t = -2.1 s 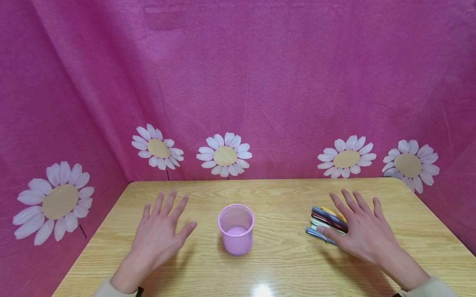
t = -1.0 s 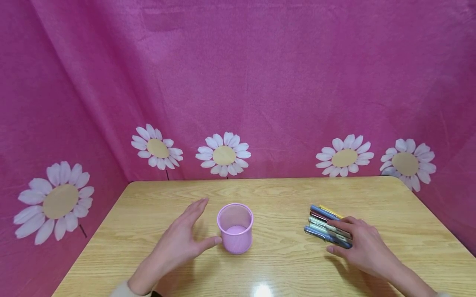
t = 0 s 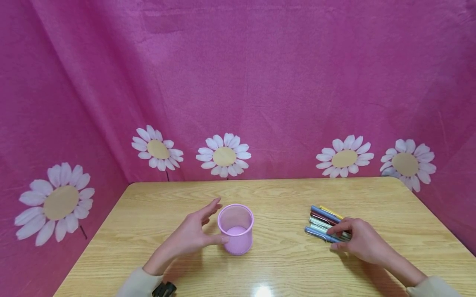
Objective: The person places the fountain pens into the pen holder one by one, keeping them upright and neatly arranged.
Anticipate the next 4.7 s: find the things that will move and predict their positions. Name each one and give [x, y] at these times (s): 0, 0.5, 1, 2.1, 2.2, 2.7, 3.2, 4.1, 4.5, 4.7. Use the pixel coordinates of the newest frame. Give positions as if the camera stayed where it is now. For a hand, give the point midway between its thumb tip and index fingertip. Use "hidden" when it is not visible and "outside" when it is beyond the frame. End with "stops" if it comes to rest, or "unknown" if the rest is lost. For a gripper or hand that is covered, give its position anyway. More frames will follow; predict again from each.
blue-grey fountain pen: [328, 238] [328, 241] [326, 244] [322, 246] [322, 246] [321, 245] stops
right hand: [327, 238] [327, 240] [323, 241] [321, 244] [321, 244] [319, 244] [319, 244] [311, 244] stops

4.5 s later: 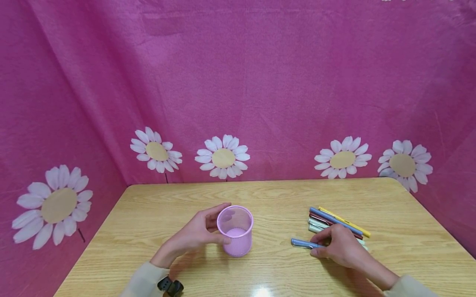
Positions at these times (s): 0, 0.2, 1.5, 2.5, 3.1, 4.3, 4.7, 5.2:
blue-grey fountain pen: [317, 247] [317, 246] [307, 231] [289, 211] [274, 203] [242, 197] [238, 201] [236, 207]
right hand: [310, 246] [310, 246] [301, 226] [285, 207] [273, 199] [242, 192] [239, 197] [238, 203]

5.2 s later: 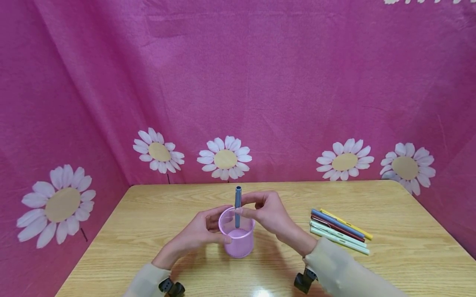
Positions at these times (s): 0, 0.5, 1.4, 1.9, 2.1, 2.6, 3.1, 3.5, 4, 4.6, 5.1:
blue-grey fountain pen: [238, 208] [237, 213] [234, 218] [233, 219] stops
right hand: [239, 204] [238, 208] [234, 213] [234, 216] [233, 216] [243, 208] [274, 209] [293, 214] [313, 224] [330, 233] [333, 237]

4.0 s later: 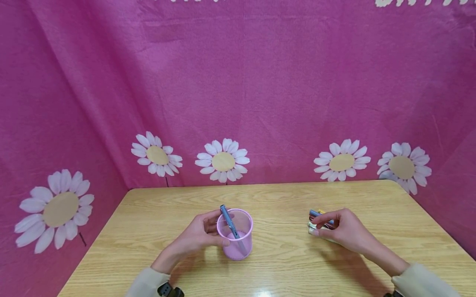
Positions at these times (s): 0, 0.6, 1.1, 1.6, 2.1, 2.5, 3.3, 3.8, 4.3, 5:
mint green fountain pen: [336, 240] [336, 240] [336, 240] [337, 240] [337, 241] [335, 243] [331, 246] [331, 246] [326, 249] [322, 249]
right hand: [311, 225] [329, 234] [332, 237] [330, 236] [330, 237] [328, 238] [324, 242] [324, 244] [317, 245] [314, 246]

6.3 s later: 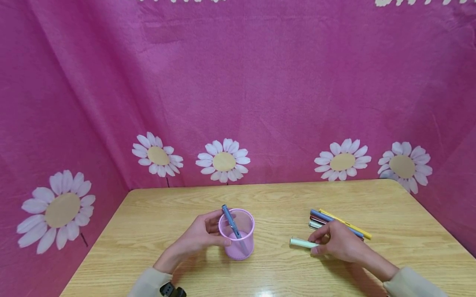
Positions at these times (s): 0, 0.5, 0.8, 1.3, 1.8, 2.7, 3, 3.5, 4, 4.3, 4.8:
mint green fountain pen: [318, 247] [316, 240] [311, 235] [301, 227] [287, 221] [262, 208] [251, 203] [238, 206] [233, 215] [232, 218] [233, 220]
right hand: [309, 245] [308, 237] [304, 232] [295, 225] [282, 217] [260, 202] [251, 199] [238, 201] [234, 210] [234, 213] [234, 216]

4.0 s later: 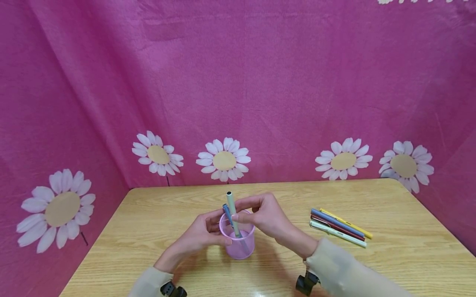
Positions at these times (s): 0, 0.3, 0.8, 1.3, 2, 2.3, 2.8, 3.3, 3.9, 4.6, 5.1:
mint green fountain pen: [234, 214] [233, 217] [233, 220] [234, 221] [230, 227] stops
right hand: [234, 210] [234, 213] [235, 216] [234, 217] [237, 218] [250, 214] [283, 215] [305, 224] [324, 229] [334, 230] [332, 231]

